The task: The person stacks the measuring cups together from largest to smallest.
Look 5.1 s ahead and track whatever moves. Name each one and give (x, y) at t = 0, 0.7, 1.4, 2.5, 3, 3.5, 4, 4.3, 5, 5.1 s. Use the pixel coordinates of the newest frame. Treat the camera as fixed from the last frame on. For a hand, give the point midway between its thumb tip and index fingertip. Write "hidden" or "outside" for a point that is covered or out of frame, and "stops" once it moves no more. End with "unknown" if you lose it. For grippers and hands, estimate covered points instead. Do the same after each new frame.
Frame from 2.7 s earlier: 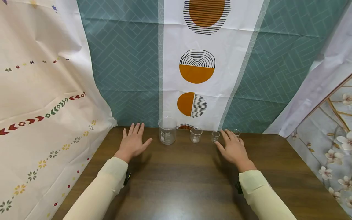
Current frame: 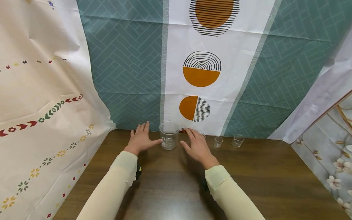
large clear glass beaker: (169, 136) (169, 136) (169, 136) (169, 135) (169, 136) (170, 137) (173, 141) (174, 143) (176, 149) (177, 151)
left hand: (153, 131) (158, 132) (161, 132) (164, 132) (165, 133) (166, 134) (169, 137) (169, 139) (171, 146) (172, 147)
right hand: (182, 135) (177, 132) (175, 131) (172, 132) (171, 132) (172, 133) (177, 136) (177, 138) (180, 145) (181, 146)

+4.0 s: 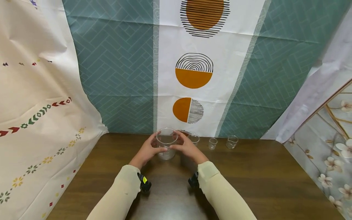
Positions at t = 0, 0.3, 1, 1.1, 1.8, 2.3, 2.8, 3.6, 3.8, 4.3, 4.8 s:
large clear glass beaker: (167, 144) (167, 146) (170, 152) (170, 154) (173, 164) (174, 171) (174, 174) stops
left hand: (162, 140) (162, 142) (164, 149) (165, 150) (169, 160) (173, 166) (174, 169) stops
right hand: (170, 139) (171, 141) (173, 147) (174, 149) (178, 158) (179, 164) (179, 167) stops

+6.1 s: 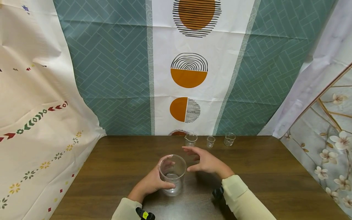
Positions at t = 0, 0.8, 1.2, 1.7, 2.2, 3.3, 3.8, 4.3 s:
right hand: (183, 159) (185, 149) (186, 144) (187, 142) (187, 139) (187, 136) (186, 136) (183, 137)

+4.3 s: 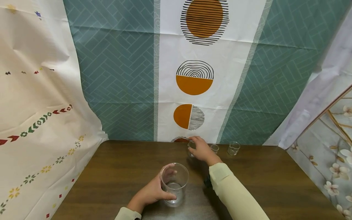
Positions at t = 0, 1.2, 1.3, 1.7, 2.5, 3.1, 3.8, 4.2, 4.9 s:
medium clear glass beaker: (193, 149) (192, 149) (192, 149) (193, 149) (194, 149) (192, 148) (190, 151) (190, 151) (187, 154)
right hand: (187, 144) (187, 146) (187, 146) (188, 146) (188, 146) (186, 146) (183, 147) (182, 148) (179, 149)

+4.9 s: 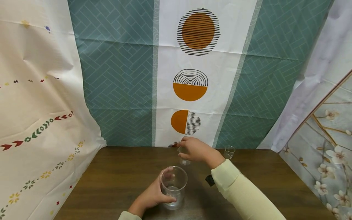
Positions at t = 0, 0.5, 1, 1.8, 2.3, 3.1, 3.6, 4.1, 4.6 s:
medium clear glass beaker: (184, 155) (184, 155) (182, 156) (178, 161) (176, 166) (175, 173) (175, 176) (174, 179) (172, 182)
right hand: (177, 152) (176, 151) (174, 153) (170, 158) (168, 165) (168, 173) (167, 176) (167, 179) (165, 181)

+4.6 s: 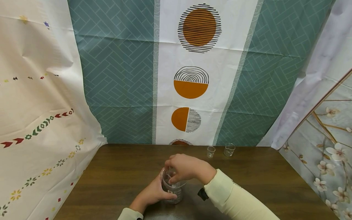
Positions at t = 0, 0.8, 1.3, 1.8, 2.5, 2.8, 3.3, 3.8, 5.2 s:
medium clear glass beaker: (173, 179) (173, 183) (172, 185) (173, 186) (173, 187) stops
right hand: (167, 178) (166, 181) (166, 183) (165, 183) (165, 184) stops

